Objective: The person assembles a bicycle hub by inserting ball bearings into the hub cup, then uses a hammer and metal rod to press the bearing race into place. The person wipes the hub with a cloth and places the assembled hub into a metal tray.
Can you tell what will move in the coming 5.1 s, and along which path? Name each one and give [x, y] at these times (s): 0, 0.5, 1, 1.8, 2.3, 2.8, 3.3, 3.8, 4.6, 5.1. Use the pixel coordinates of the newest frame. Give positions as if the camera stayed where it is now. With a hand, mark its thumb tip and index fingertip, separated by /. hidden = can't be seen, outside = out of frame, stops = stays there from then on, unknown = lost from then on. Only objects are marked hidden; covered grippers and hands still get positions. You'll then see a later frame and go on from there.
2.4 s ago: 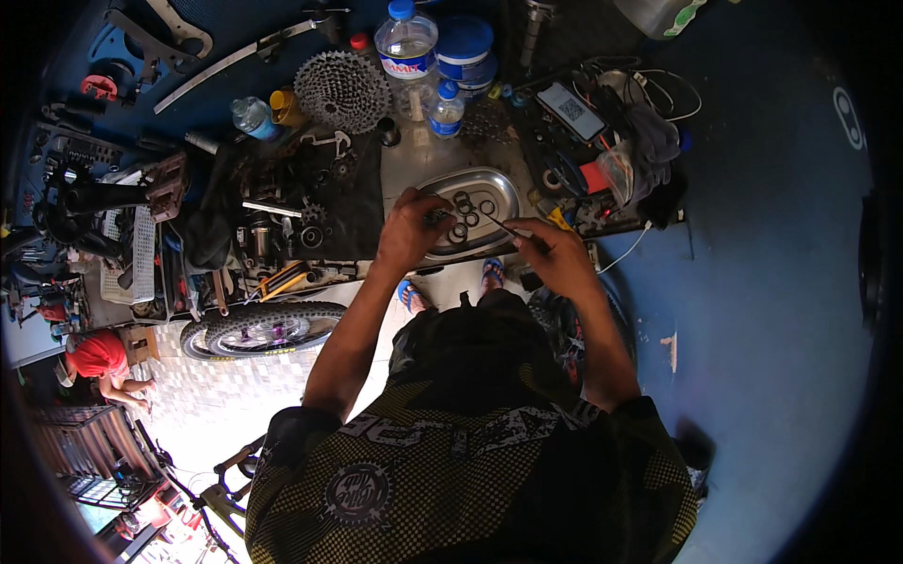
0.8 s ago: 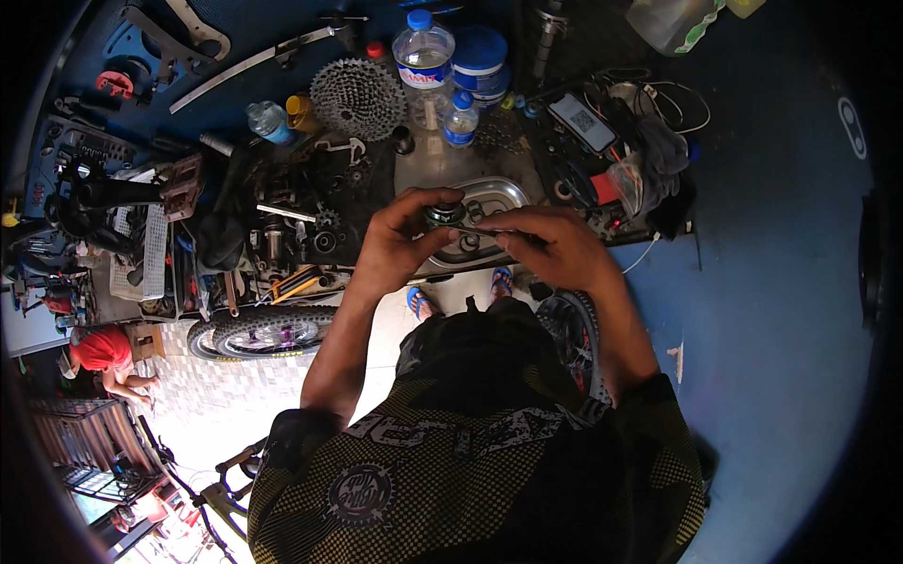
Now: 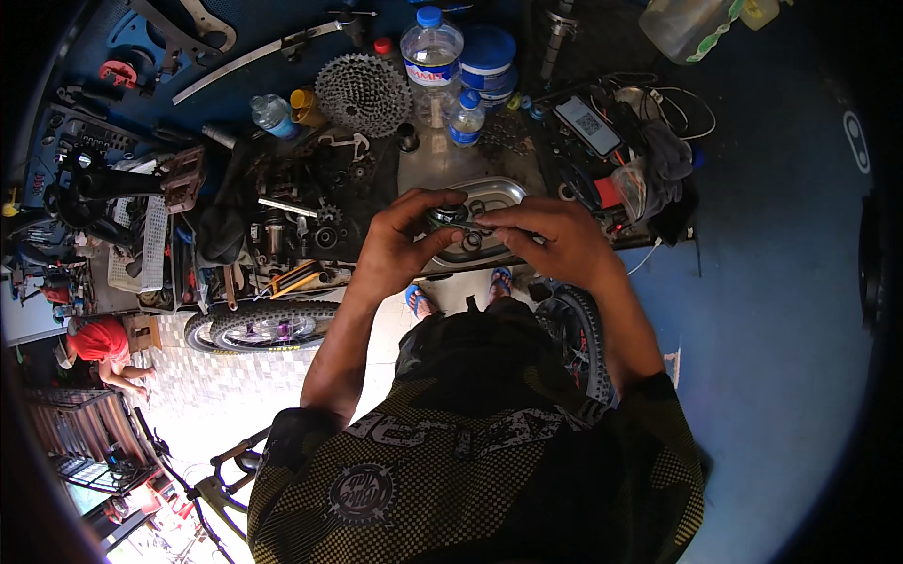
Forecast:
small dark-handled screwdriver: [491, 231] [495, 229] [496, 230] [485, 223] [484, 221] [493, 221] [505, 230] [485, 231] [512, 226] [495, 226]
left hand: [458, 239]/[458, 199] [459, 228]/[453, 195] [459, 228]/[454, 194] [457, 232]/[449, 207] [450, 244]/[471, 207] [440, 233]/[451, 203] [451, 235]/[451, 207] [460, 233]/[460, 216] [449, 213]/[446, 182] [444, 230]/[437, 202]
right hand: [503, 236]/[484, 217] [497, 235]/[482, 211] [505, 237]/[493, 218] [491, 234]/[488, 222] [494, 230]/[493, 219] [501, 231]/[497, 220] [518, 240]/[515, 231] [498, 241]/[492, 227] [519, 235]/[515, 220] [500, 234]/[485, 215]

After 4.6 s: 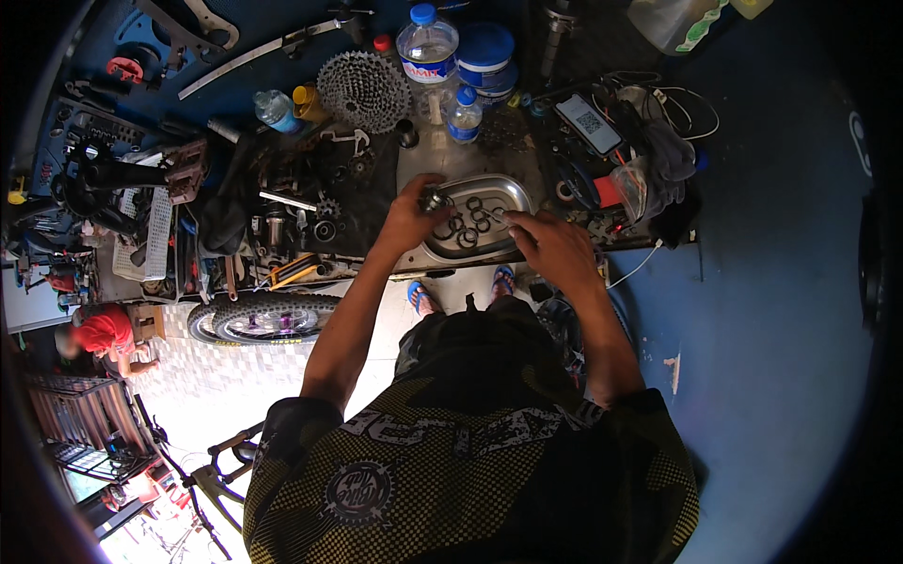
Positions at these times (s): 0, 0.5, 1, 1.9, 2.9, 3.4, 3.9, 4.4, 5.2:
metal freehub body with green ring: [432, 200] [437, 207] [439, 212] [440, 212] [436, 212] [435, 218] [436, 222] [427, 228] [437, 234]
small dark-handled screwdriver: [508, 223] [488, 222] [478, 219] [480, 219] [469, 218] [473, 221] [472, 218] [466, 207] [476, 210]
left hand: [446, 209]/[444, 178] [439, 225]/[432, 197] [439, 227]/[435, 202] [441, 232]/[441, 203] [447, 223]/[442, 198] [446, 224]/[442, 197] [447, 231]/[444, 207] [434, 238]/[436, 199] [439, 247]/[449, 208]
right hand: [515, 232]/[511, 217] [493, 230]/[478, 210] [488, 225]/[474, 212] [489, 226]/[472, 217] [477, 227]/[469, 210] [485, 227]/[479, 214] [483, 227]/[484, 218] [479, 216]/[475, 204] [480, 216]/[479, 206]

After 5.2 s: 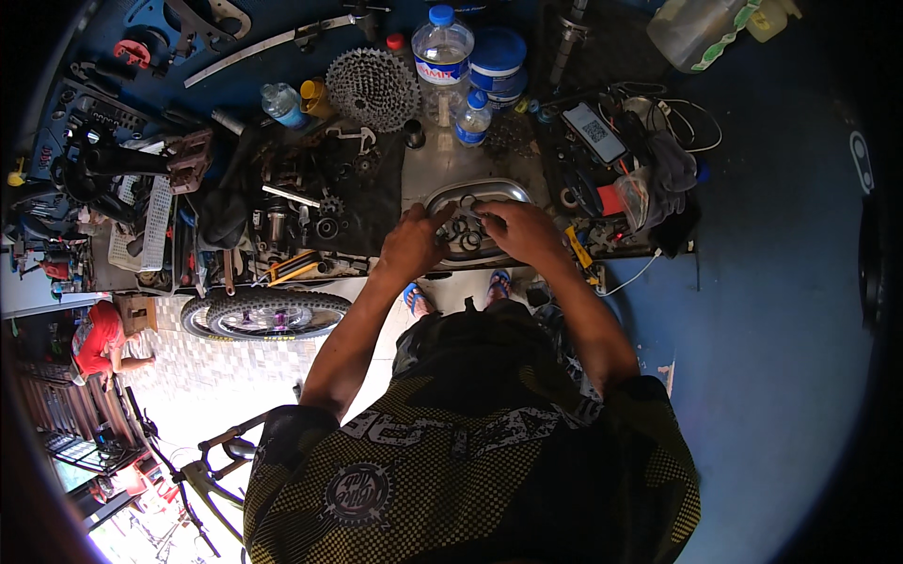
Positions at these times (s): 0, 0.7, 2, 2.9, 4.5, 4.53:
metal freehub body with green ring: [440, 235] [423, 256] [366, 291] [450, 215] [392, 251] [388, 252]
small dark-handled screwdriver: [480, 213] [458, 200] [370, 227] [517, 201] hidden hidden
left hand: [442, 249]/[453, 210] [431, 270]/[430, 233] [382, 297]/[362, 266] [447, 236]/[428, 186] [403, 265]/[377, 231] [397, 266]/[374, 234]
right hand: [484, 220]/[483, 209] [465, 217]/[472, 203] [366, 237]/[365, 220] [516, 206]/[516, 197] [527, 223]/[527, 199] [519, 222]/[519, 198]

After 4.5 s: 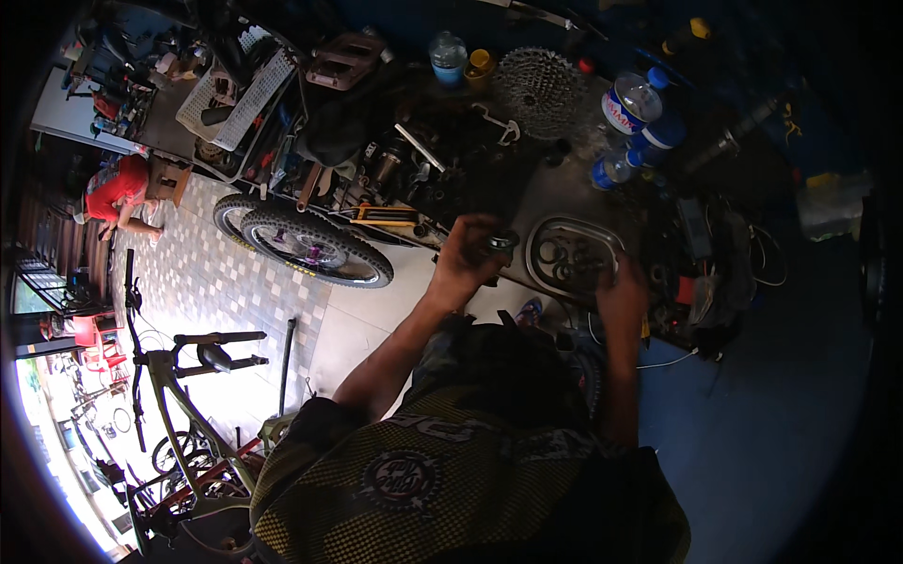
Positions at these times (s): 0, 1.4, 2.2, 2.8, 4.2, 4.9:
metal freehub body with green ring: [499, 244] [423, 223] [435, 238] [423, 241] [252, 322] [179, 339]
small dark-handled screwdriver: hidden [465, 242] [462, 263] [440, 266] [293, 295] hidden
left hand: [502, 261]/[493, 221] [406, 221]/[420, 218] [424, 238]/[431, 230] [419, 248]/[420, 233] [251, 325]/[248, 312] [177, 339]/[177, 335]
right hand: [608, 271]/[617, 250] [478, 247]/[476, 227] [454, 269]/[457, 235] [431, 272]/[436, 238] [295, 303]/[289, 285] [176, 256]/[175, 246]

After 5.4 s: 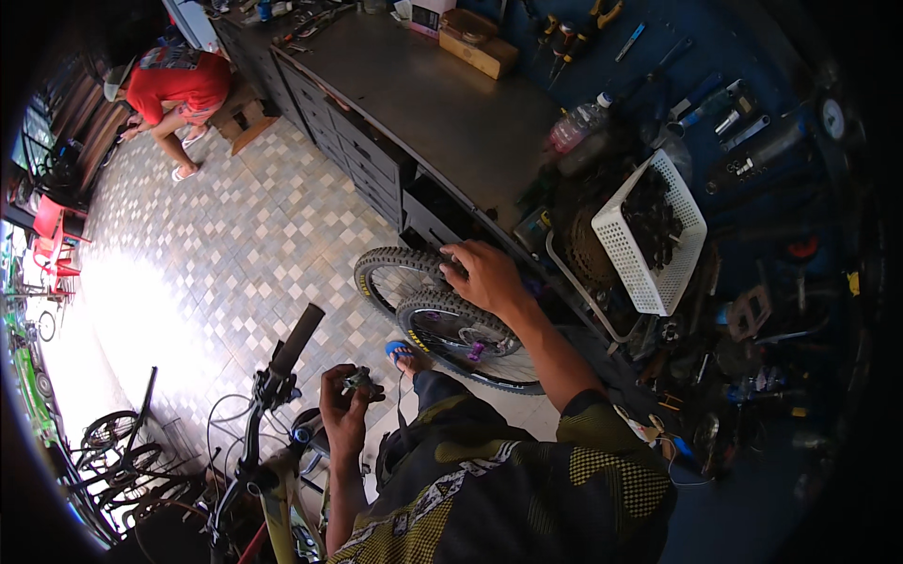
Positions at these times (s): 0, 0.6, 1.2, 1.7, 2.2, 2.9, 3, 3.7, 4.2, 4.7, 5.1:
metal freehub body with green ring: [361, 382] [370, 349] [414, 379] [459, 460] [459, 514] [549, 479] [555, 479] [542, 480] [555, 479] [542, 487] [507, 473]
long metal rod: hidden hidden hidden hidden hidden hidden hidden [670, 417] [621, 457] [534, 496] [504, 478]
left hand: [363, 387]/[350, 370] [374, 357]/[364, 334] [427, 382]/[413, 357] [464, 465]/[452, 448] [463, 516]/[449, 504] [554, 485]/[545, 471] [559, 485]/[553, 471] [545, 487]/[543, 471] [558, 485]/[555, 469] [535, 487]/[544, 488] [504, 473]/[507, 471]
right hand: [445, 269]/[447, 252] [448, 255]/[451, 241] [441, 320]/[444, 305] [523, 395]/[526, 378] [583, 400]/[587, 382] [623, 313]/[648, 287] [621, 317]/[646, 290] [664, 458]/[669, 428] [621, 494]/[621, 490] [560, 507]/[559, 501] [548, 428]/[554, 413]

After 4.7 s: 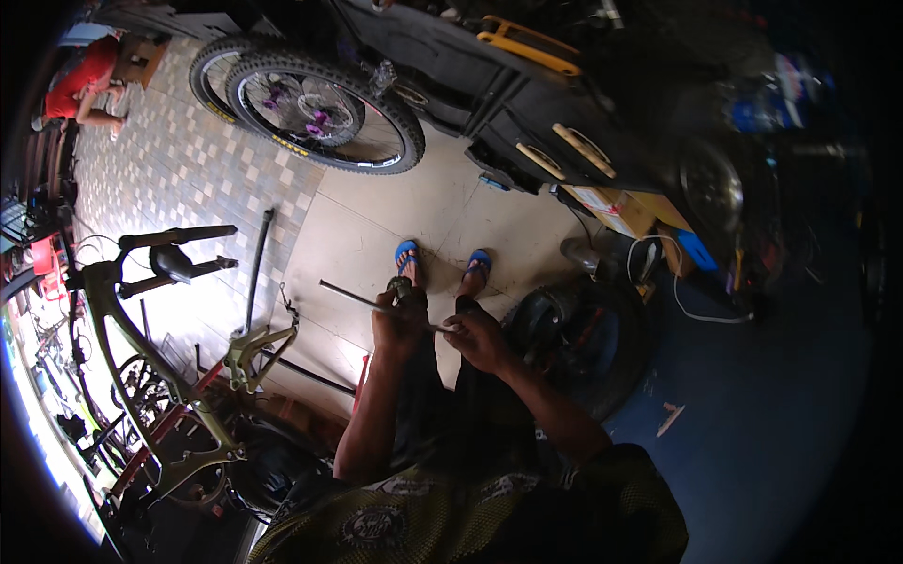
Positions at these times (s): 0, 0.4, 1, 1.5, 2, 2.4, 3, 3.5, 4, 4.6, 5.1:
metal freehub body with green ring: [401, 290] [409, 287] [398, 280] [358, 236] [374, 233] [602, 73] [776, 274] [764, 211] [784, 235] [814, 309] [817, 321]
long metal rod: [389, 307] [404, 295] [394, 281] [362, 260] [382, 264] [564, 128] [737, 258] [781, 308] [770, 304] hidden hidden
small blue tool: [494, 182] [494, 182] [446, 238] [563, 58] hidden hidden hidden hidden hidden hidden hidden
left hand: [390, 290]/[403, 291] [404, 286]/[411, 285] [395, 276]/[400, 273] [359, 239]/[358, 219] [377, 230]/[374, 211] [603, 85]/[595, 51] [755, 283]/[798, 251] [740, 220]/[787, 191] [780, 256]/[788, 201] [807, 349]/[812, 328] [810, 360]/[813, 340]
right hand: [450, 334]/[451, 322] [489, 228]/[494, 207] [447, 242]/[450, 230] [559, 67]/[570, 34] [495, 7]/outside [587, 194]/[586, 173] [750, 240]/[750, 221] [779, 319]/[784, 298] [768, 313]/[774, 288] [749, 303]/[734, 303] [754, 309]/[739, 305]

